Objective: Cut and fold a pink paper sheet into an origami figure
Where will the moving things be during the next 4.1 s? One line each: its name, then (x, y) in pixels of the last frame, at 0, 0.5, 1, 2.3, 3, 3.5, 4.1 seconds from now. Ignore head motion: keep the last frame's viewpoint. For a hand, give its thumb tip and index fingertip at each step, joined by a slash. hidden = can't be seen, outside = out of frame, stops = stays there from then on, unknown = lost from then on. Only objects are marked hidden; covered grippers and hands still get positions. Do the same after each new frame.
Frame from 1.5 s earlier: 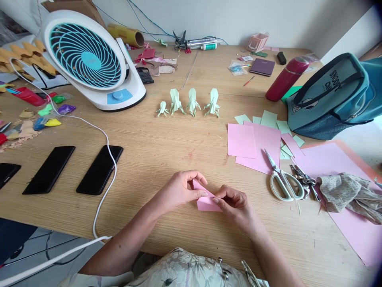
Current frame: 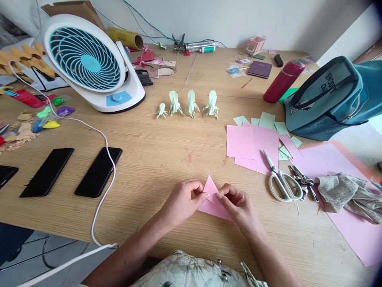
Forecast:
folded pink paper triangle: (213, 202) (216, 204) (217, 203) (214, 193) (213, 189) (206, 181) (205, 182)
left hand: (207, 194)/(199, 200) (214, 196)/(202, 202) (216, 195)/(207, 202) (216, 192)/(209, 198) (220, 200)/(218, 199) (219, 195)/(215, 199) (216, 193)/(213, 194)

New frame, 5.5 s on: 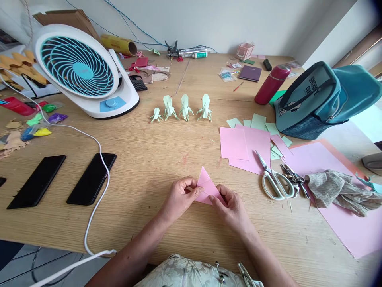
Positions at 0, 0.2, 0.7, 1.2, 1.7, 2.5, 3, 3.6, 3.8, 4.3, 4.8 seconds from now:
folded pink paper triangle: (207, 188) (203, 185) (202, 187) (201, 185) (200, 181) (206, 191) (202, 192) (210, 193) (210, 193) (206, 187) (203, 182)
left hand: (204, 187)/(200, 193) (202, 185)/(199, 189) (200, 191)/(197, 196) (197, 186)/(193, 191) (192, 177)/(187, 189) (205, 190)/(201, 197) (205, 192)/(207, 194) (201, 189)/(209, 182) (198, 180)/(205, 179) (206, 186)/(204, 190) (206, 185)/(203, 186)
right hand: (209, 196)/(214, 203) (211, 194)/(213, 201) (211, 197)/(213, 203) (216, 193)/(218, 201) (218, 190)/(221, 201) (214, 196)/(217, 205) (222, 188)/(221, 179) (218, 189)/(222, 202) (218, 191)/(221, 202) (217, 192)/(214, 199) (210, 196)/(213, 206)

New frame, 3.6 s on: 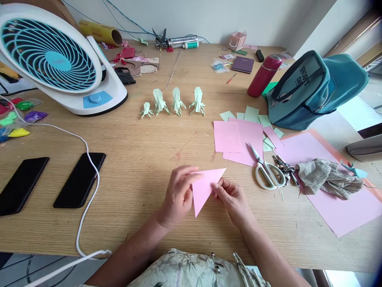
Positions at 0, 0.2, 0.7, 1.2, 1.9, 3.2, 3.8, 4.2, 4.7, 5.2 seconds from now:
folded pink paper triangle: (204, 187) (204, 187) (200, 181) (197, 177) (195, 176) (194, 177) (200, 177) (201, 182) (197, 195) (206, 228)
left hand: (195, 184)/(202, 176) (191, 175)/(199, 174) (200, 181)/(199, 185) (199, 180)/(198, 181) (204, 189)/(200, 188) (205, 187)/(201, 191) (202, 187)/(198, 186) (200, 189)/(197, 190) (199, 192)/(197, 195) (200, 211)/(207, 209)
right hand: (212, 183)/(216, 195) (212, 185)/(216, 195) (210, 186)/(208, 193) (204, 190)/(207, 200) (205, 191)/(206, 201) (203, 192)/(201, 196) (208, 189)/(211, 197) (211, 192)/(212, 198) (212, 197)/(208, 198) (211, 202)/(208, 207)

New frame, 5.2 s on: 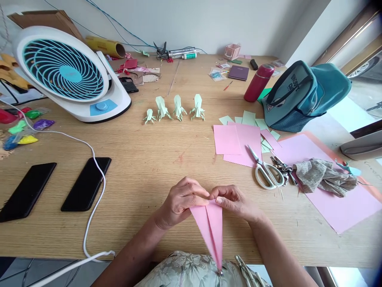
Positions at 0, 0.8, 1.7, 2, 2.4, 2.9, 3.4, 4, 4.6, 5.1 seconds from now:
folded pink paper triangle: (211, 225) (205, 183) (205, 182) (205, 181) (203, 179) (203, 180) (200, 187) (201, 183) (201, 190) (202, 188)
left hand: (205, 209)/(211, 207) (181, 173)/(187, 169) (213, 226)/(214, 192) (216, 225)/(213, 189) (217, 222)/(212, 189) (216, 223)/(214, 191) (211, 147)/(210, 142) (200, 183)/(198, 176) (199, 193)/(194, 179) (200, 191)/(197, 178)
right hand: (214, 201)/(211, 206) (217, 184)/(221, 191) (224, 201)/(212, 190) (222, 202)/(211, 191) (215, 196)/(209, 181) (214, 199)/(210, 184) (214, 202)/(210, 186) (210, 190)/(212, 187) (205, 181)/(204, 178) (204, 176)/(199, 176)

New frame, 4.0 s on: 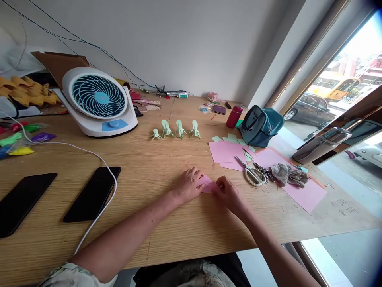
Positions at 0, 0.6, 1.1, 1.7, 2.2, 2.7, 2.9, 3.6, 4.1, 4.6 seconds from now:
folded pink paper triangle: (207, 184) (207, 191) (209, 188) (210, 186) (203, 175) (207, 177) (208, 176) (212, 172) stops
left hand: (207, 183)/(204, 179) (206, 194)/(200, 182) (206, 192)/(203, 181) (211, 188)/(204, 189) (205, 175)/(203, 169) (208, 172)/(208, 183) (212, 177)/(208, 186) (207, 176)/(202, 183) (207, 173)/(200, 184) (206, 171)/(200, 183)
right hand: (215, 189)/(216, 187) (211, 181)/(208, 180) (209, 178)/(205, 179) (210, 175)/(208, 180) (211, 174)/(212, 181) (213, 170)/(215, 179) (213, 170)/(215, 180) (219, 165)/(223, 176) stops

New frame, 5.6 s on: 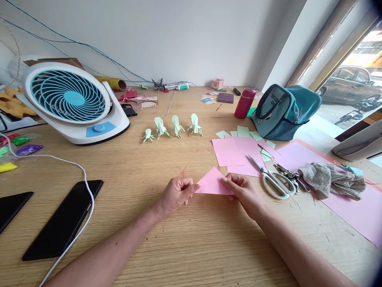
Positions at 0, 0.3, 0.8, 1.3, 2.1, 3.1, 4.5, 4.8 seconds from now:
folded pink paper triangle: (214, 183) (212, 185) (210, 187) (204, 192) (201, 198) (208, 187) (207, 186) (210, 192)
left hand: (202, 184)/(187, 196) (196, 179)/(183, 195) (202, 190)/(205, 187) (199, 182)/(200, 193) (191, 175)/(189, 186) (202, 190)/(204, 189) (203, 188)/(202, 193) (206, 192)/(206, 197)
right hand: (221, 177)/(228, 191) (220, 181)/(217, 177) (219, 182)/(214, 180) (212, 195)/(219, 210) (210, 198)/(223, 211) (217, 186)/(211, 178) (215, 188)/(219, 195) (211, 192)/(214, 196)

